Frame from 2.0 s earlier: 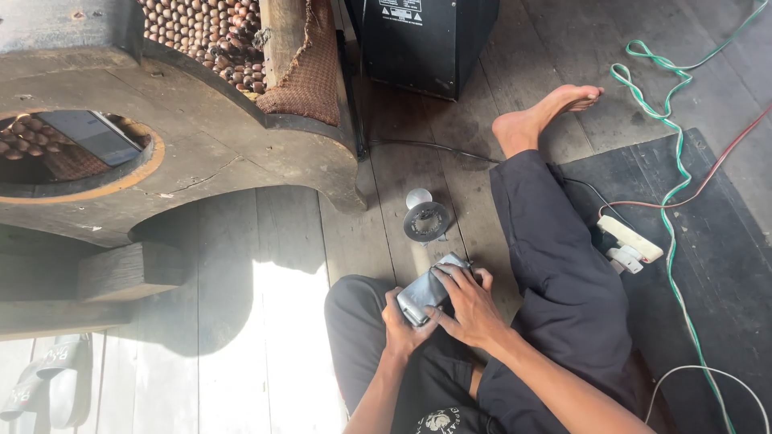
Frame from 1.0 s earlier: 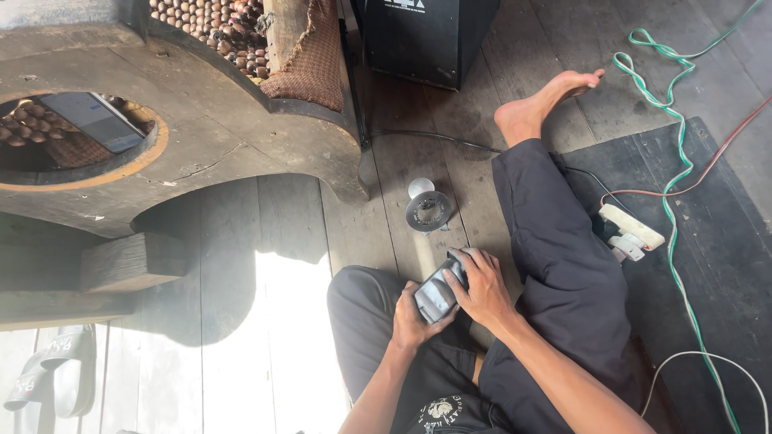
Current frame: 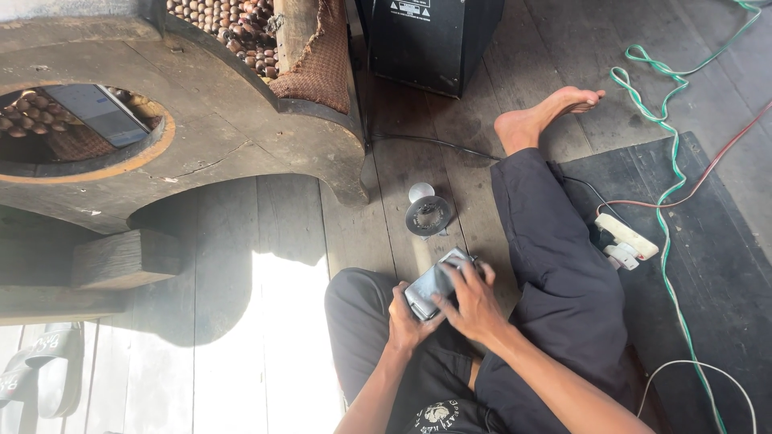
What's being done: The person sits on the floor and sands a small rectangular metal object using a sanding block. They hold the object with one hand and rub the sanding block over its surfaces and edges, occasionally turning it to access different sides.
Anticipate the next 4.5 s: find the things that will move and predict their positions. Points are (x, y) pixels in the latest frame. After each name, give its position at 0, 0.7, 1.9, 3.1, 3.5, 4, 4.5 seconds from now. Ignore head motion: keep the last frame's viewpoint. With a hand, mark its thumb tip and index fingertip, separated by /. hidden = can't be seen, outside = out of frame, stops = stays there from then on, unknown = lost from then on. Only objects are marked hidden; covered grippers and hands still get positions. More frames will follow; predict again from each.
right hand: (430, 295)/(440, 267) (435, 293)/(443, 265) (420, 324)/(428, 290) (436, 278)/(441, 261) (442, 276)/(447, 267) (425, 297)/(435, 288) (426, 299)/(429, 284)

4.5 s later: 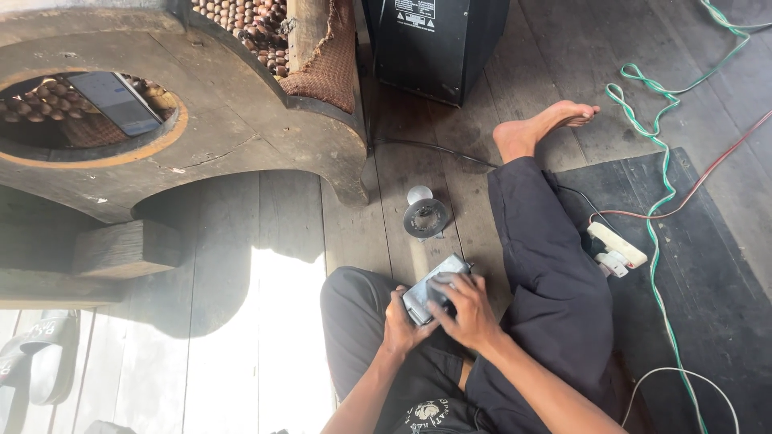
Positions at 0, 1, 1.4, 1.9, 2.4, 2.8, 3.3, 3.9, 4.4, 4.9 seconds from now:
dark sanding block: (439, 297) (445, 283) (444, 285) (448, 286) (452, 286) (447, 294) (449, 280) (443, 305) (447, 310) (450, 281)
right hand: (426, 303)/(429, 288) (432, 288)/(438, 268) (430, 292)/(437, 270) (425, 317)/(426, 286) (442, 287)/(443, 275) (438, 296)/(437, 284) (437, 281)/(438, 266) (426, 308)/(427, 284) (429, 315)/(426, 291) (435, 281)/(437, 276)

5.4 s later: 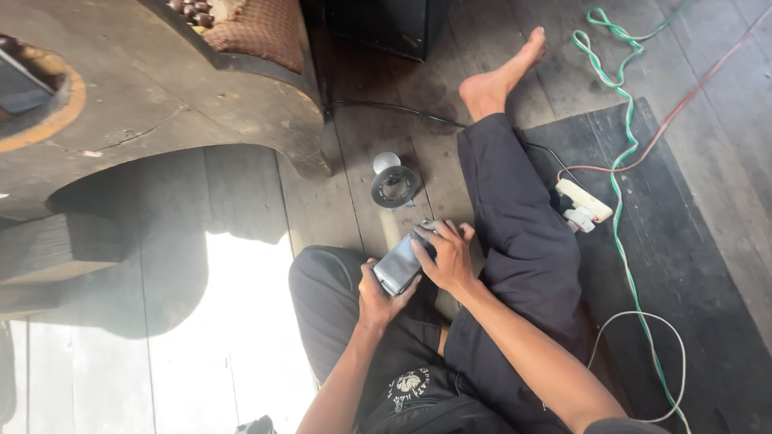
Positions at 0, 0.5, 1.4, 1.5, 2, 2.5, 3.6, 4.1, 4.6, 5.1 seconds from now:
dark sanding block: (425, 246) (417, 262) (411, 268) (413, 267) (427, 250) (421, 276) (419, 285) (426, 260) (421, 275) (423, 262)
left hand: (418, 284)/(379, 267) (418, 286)/(379, 270) (397, 277)/(369, 266) (399, 277)/(370, 266) (408, 280)/(371, 263) (400, 277)/(377, 264) (407, 284)/(375, 265) (410, 281)/(372, 264) (404, 277)/(376, 262) (408, 270)/(376, 262)
right hand: (412, 243)/(416, 232) (401, 265)/(409, 252) (397, 274)/(401, 258) (399, 272)/(401, 260) (414, 247)/(418, 241) (398, 278)/(404, 262) (395, 289)/(399, 268) (408, 257)/(414, 245) (400, 275)/(402, 254) (401, 269)/(411, 240)

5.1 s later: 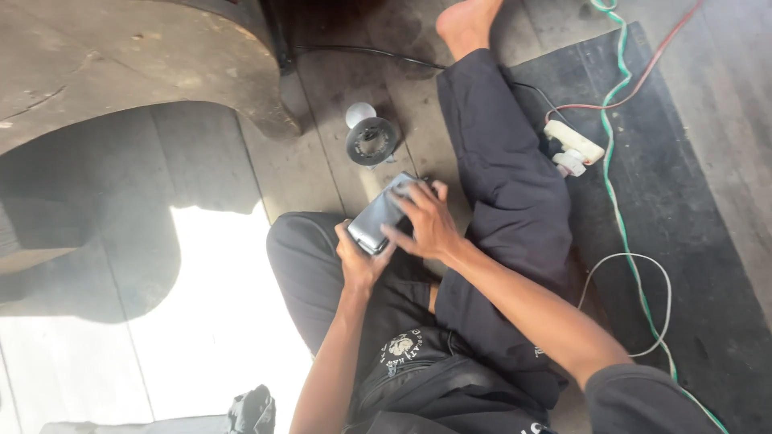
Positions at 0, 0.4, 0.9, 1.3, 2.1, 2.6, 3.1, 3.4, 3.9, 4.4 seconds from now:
small rectangular gray metal object: (380, 216) (387, 214) (393, 216) (390, 217) (383, 207) (385, 219) (408, 210) (413, 207) stops
dark sanding block: (404, 222) (401, 245) (407, 235) (410, 217) (401, 239) (408, 238) (427, 225) stops
left hand: (389, 231)/(356, 225) (402, 242)/(361, 227) (401, 245)/(366, 228) (406, 242)/(365, 225) (399, 237)/(356, 218) (411, 232)/(374, 214) (428, 217)/(403, 201) (426, 217)/(406, 208) (422, 210)/(410, 204) (419, 211)/(408, 203)
right hand: (381, 232)/(390, 200) (381, 264)/(378, 220) (386, 245)/(391, 215) (395, 222)/(396, 207) (378, 254)/(380, 220) (385, 248)/(384, 222) (405, 224)/(399, 201) (404, 215)/(403, 197) (402, 205)/(402, 191) (398, 207)/(399, 192)

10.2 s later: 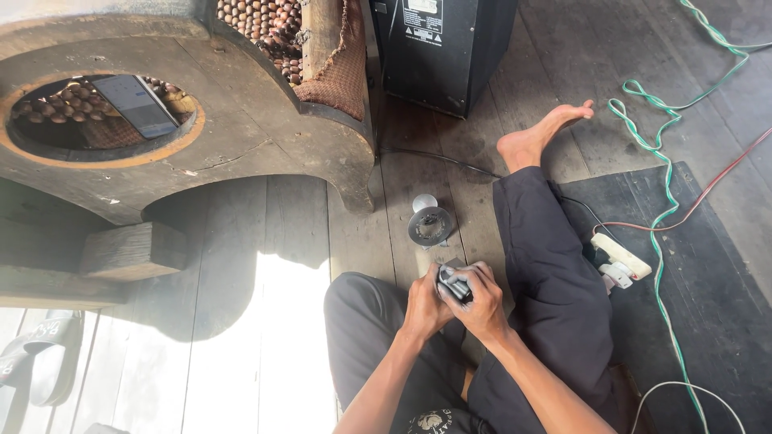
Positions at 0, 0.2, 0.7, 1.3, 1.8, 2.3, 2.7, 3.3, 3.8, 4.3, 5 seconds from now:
right hand: (439, 285)/(451, 282) (436, 284)/(441, 270) (439, 284)/(449, 282) (437, 282)/(442, 274) (436, 286)/(444, 281) (435, 283)/(441, 269) (437, 281)/(442, 264) (436, 283)/(439, 267) (439, 281)/(442, 282) (440, 285)/(444, 270) (441, 288)/(448, 270)

